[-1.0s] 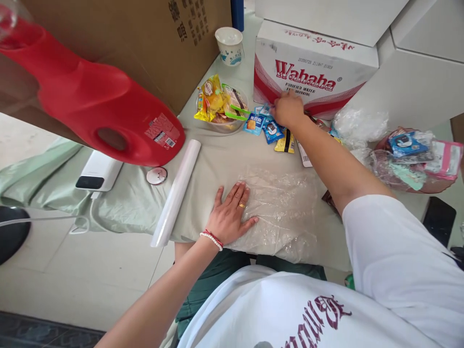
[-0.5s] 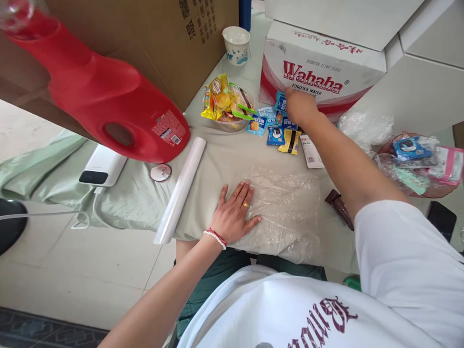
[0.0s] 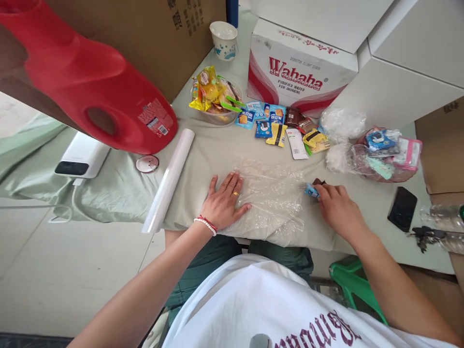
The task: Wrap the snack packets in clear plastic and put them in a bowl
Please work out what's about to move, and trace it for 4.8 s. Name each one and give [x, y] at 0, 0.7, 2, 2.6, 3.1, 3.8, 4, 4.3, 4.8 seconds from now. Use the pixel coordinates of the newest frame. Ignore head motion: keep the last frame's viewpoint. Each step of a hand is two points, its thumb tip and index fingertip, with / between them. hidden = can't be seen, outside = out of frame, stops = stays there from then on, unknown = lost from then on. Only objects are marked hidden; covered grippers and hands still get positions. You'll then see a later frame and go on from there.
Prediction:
blue biscuit packet: [312, 190] [259, 192] [261, 191] [255, 190] [257, 184] [266, 180] [265, 179] [269, 182] [429, 169]
clear plastic wrap sheet: [268, 201] [268, 201] [259, 182] [260, 191] [273, 191] [263, 184] [263, 180] [269, 181] [429, 169]
left hand: [249, 204]/[245, 178] [247, 209]/[240, 180] [233, 181]/[225, 171] [228, 181]/[226, 182] [268, 204]/[273, 192] [253, 225]/[257, 226] [239, 216]/[245, 215] [242, 210]/[246, 207] [242, 211]/[247, 206]
right hand: [321, 199]/[315, 186] [262, 191]/[254, 179] [272, 170]/[271, 152] [264, 202]/[250, 197] [287, 200]/[284, 190] [236, 189]/[243, 179] [243, 192]/[247, 183] [271, 194]/[263, 190] [443, 174]/[460, 169]

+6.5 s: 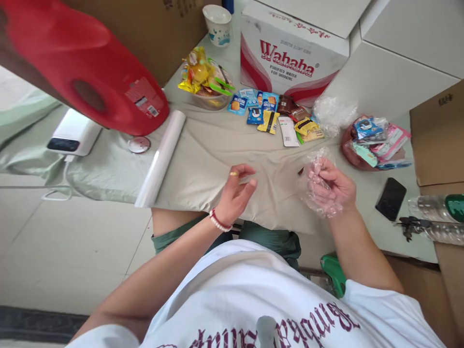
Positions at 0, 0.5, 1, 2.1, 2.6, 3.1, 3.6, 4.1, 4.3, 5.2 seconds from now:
clear plastic wrap sheet: [319, 184] [274, 186] [288, 180] [278, 181] [264, 183] [249, 178] [250, 176] [250, 185] stops
crumpled clear plastic wad: hidden [249, 174] [255, 144] [282, 123] stops
brown snack packets: [302, 171] [302, 171] [302, 171] [302, 171] [302, 171] [302, 171] [302, 171] [302, 171] [302, 171] [314, 176]
left hand: [252, 179]/[251, 171] [249, 166]/[242, 163] [246, 127]/[244, 132] [242, 161]/[233, 164] [221, 168]/[212, 175] [216, 173]/[207, 179] [217, 172]/[207, 176] [238, 189]/[245, 189] [247, 193]/[248, 181] [257, 221]/[263, 207]
right hand: [319, 172]/[321, 172] [295, 181]/[295, 186] [310, 180]/[310, 184] [310, 183]/[302, 184] [349, 185]/[341, 178] [280, 183]/[279, 183] [276, 182]/[275, 172] [248, 206]/[247, 192] [270, 184]/[270, 169] [316, 171]/[332, 171]

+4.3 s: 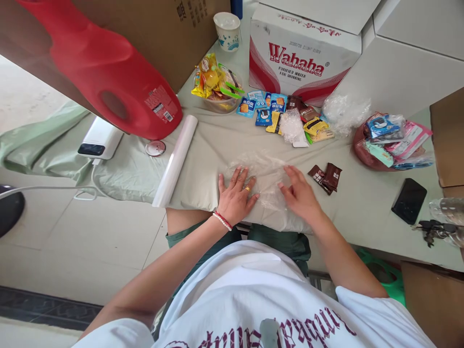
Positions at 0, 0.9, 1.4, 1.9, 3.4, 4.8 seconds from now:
clear plastic wrap sheet: [265, 186] [264, 185] [264, 185] [264, 185] [255, 179] [271, 185]
brown snack packets: [326, 178] [325, 176] [324, 178] [252, 188] [264, 185] [259, 185]
left hand: [256, 194]/[258, 182] [267, 221]/[274, 208] [226, 224]/[241, 227] [232, 223]/[237, 228] [255, 193]/[266, 183] [265, 199]/[271, 191]
right hand: [280, 184]/[280, 170] [327, 171]/[344, 171] [324, 186]/[332, 170] [262, 195]/[249, 181] [265, 162]/[256, 158] [287, 181]/[286, 175]

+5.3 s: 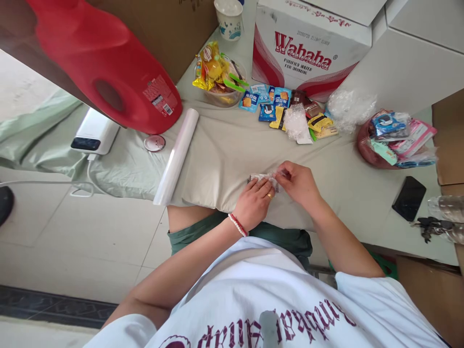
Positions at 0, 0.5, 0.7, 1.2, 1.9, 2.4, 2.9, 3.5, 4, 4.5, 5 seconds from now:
clear plastic wrap sheet: [265, 182] [255, 187] [251, 185] [280, 184] [406, 140] [411, 141] [417, 143] stops
brown snack packets: [262, 183] [254, 187] [251, 185] [279, 184] [406, 140] [411, 141] [417, 143] stops
clear plastic wrap sheet: hidden [349, 110] [349, 110] [349, 110] [349, 110] [349, 110] [324, 143] [285, 192] [278, 182] [277, 165] [274, 172]
left hand: [268, 198]/[278, 191] [222, 191]/[225, 191] [233, 188]/[236, 190] [276, 188]/[272, 174] [246, 184]/[247, 180] [245, 185]/[248, 186] [244, 186]/[247, 188] [276, 187]/[274, 186] [236, 169]/[233, 179] [252, 186]/[248, 182] [262, 169]/[255, 174]
right hand: [275, 174]/[277, 177] [243, 202]/[242, 180] [248, 193]/[244, 177] [291, 181]/[274, 172] [411, 140]/[421, 126] [414, 129]/[420, 118] unknown

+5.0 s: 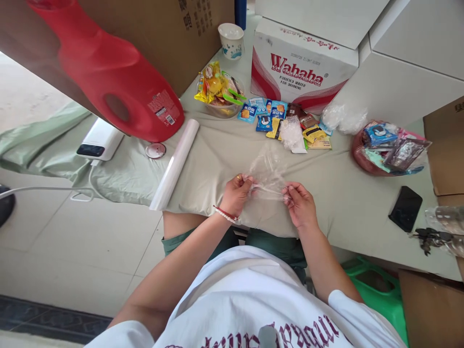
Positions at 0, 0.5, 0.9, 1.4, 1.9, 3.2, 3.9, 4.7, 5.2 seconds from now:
clear plastic wrap sheet: [268, 180] [256, 183] [278, 185] [273, 186] [263, 178] [270, 181] [266, 187] stops
brown snack packets: [300, 115] [300, 115] [300, 115] [300, 115] [300, 115] [300, 115] [300, 115] [290, 113] [315, 90]
left hand: [257, 177]/[250, 181] [222, 185]/[210, 178] [250, 185]/[253, 183] [246, 173]/[238, 173] [252, 170]/[245, 171] [240, 163]/[231, 170] [245, 186]/[251, 170] [246, 187]/[251, 171] [249, 187]/[252, 172]
right hand: [288, 186]/[287, 185] [295, 184]/[293, 185] [302, 192]/[301, 193] [310, 205]/[309, 203] [277, 183]/[275, 180] [246, 228]/[235, 217] [286, 169]/[279, 168] [294, 119]/[289, 110] [307, 95]/[314, 92]

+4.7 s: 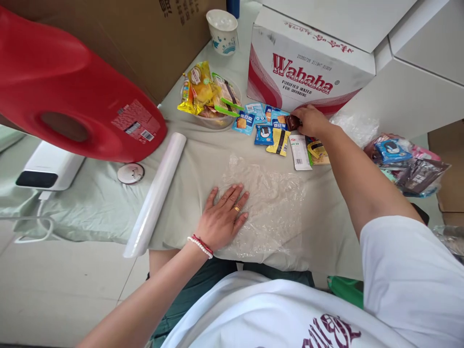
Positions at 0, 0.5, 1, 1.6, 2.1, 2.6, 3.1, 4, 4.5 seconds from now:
clear plastic wrap sheet: [267, 208] [267, 208] [267, 208] [267, 208] [262, 213] [266, 199] [266, 194] [271, 200] [276, 200]
brown snack packets: [293, 122] [329, 103] [260, 207] [259, 210] [269, 212] [269, 212] [269, 212] [263, 208] [269, 206]
left hand: [246, 213]/[252, 194] [250, 214]/[253, 195] [241, 220]/[241, 196] [238, 224]/[239, 199] [222, 246]/[229, 244] [226, 229]/[241, 195] [233, 188]/[225, 182] [246, 204]/[250, 198] [265, 221]/[278, 206]
right hand: [298, 128]/[292, 117] [320, 108]/[326, 103] [267, 215]/[262, 199] [263, 222]/[259, 196] [292, 258]/[284, 252] [296, 196]/[295, 200] [298, 189]/[296, 186] [260, 217]/[251, 215] [295, 206]/[300, 197]

